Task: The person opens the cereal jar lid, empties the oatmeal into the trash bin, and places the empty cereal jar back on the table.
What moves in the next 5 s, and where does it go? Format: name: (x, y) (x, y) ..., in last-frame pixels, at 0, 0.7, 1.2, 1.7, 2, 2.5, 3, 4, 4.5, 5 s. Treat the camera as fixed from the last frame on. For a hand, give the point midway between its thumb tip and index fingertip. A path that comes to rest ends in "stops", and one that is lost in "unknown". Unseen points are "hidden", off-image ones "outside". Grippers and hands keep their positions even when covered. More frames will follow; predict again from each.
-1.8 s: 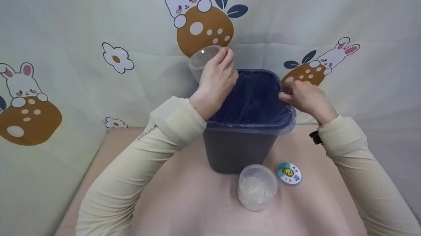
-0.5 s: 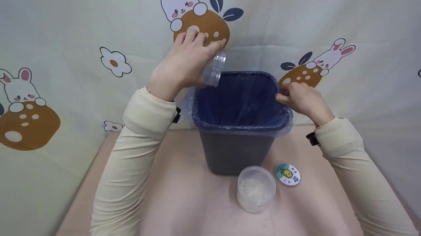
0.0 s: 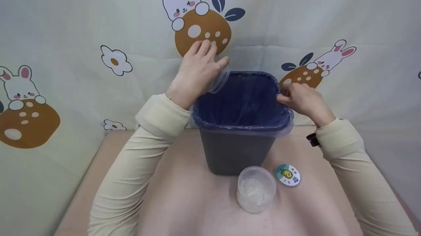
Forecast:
small clear plastic jar: (217, 78) (224, 82) (193, 74) (161, 98) (162, 126) (166, 147) stops
left hand: (212, 69) (223, 70) (192, 77) (158, 102) (158, 126) (163, 147) (162, 142) (196, 166) (214, 177) (235, 191)
right hand: (280, 100) (279, 100) (280, 100) (280, 100) (280, 100) (279, 100) (280, 100) (275, 98) (286, 112) (275, 152)

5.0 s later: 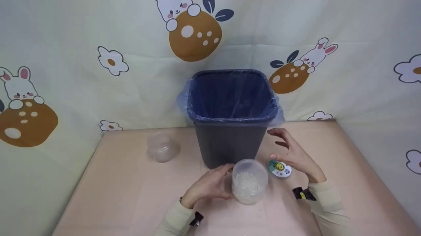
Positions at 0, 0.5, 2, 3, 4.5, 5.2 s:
large clear oatmeal jar: (249, 184) (248, 184) (232, 179) (229, 183) (226, 186) (196, 180)
clear round jar lid: (250, 176) (250, 176) (247, 176) (242, 182) (239, 184) (258, 184)
left hand: (231, 184) (238, 184) (235, 180) (228, 184) (225, 185) (194, 182)
right hand: (267, 144) (257, 175) (241, 174) (235, 183) (233, 191) (252, 189)

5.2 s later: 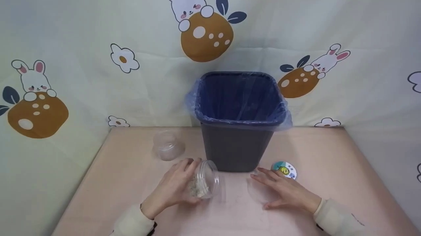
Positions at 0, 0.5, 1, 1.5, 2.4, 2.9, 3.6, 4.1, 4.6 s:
large clear oatmeal jar: (200, 180) (179, 176) (165, 147) (155, 115) (191, 75) (199, 77) stops
left hand: (198, 182) (175, 177) (161, 150) (151, 119) (189, 78) (197, 78) stops
right hand: (255, 193) (269, 177) (292, 116) (279, 94) (274, 98) stops

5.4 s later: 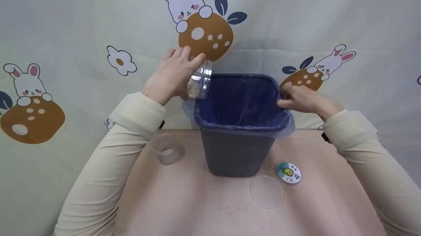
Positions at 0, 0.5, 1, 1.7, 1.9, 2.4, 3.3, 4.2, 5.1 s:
large clear oatmeal jar: (195, 80) (200, 81) (200, 81) (201, 81) (201, 81) (202, 81) stops
left hand: (191, 83) (193, 83) (193, 83) (193, 83) (193, 82) (193, 78) (195, 79) (196, 78) (198, 75)

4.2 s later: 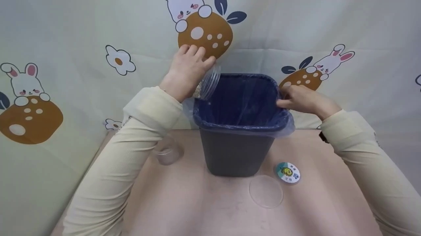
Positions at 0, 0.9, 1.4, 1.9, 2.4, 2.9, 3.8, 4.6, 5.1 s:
left hand: (195, 78) (198, 75) (196, 78) (197, 77) (198, 75) (200, 71) stops

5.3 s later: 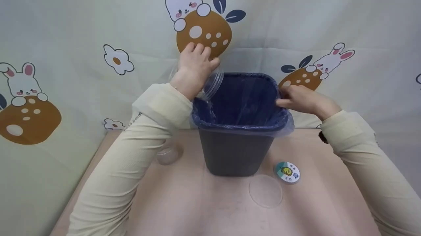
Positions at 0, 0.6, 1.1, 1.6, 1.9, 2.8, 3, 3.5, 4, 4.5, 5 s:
left hand: (201, 70) (201, 70) (201, 70) (203, 69) (204, 68) (208, 70) (207, 71) (207, 73) (209, 74) (211, 76) (216, 75)

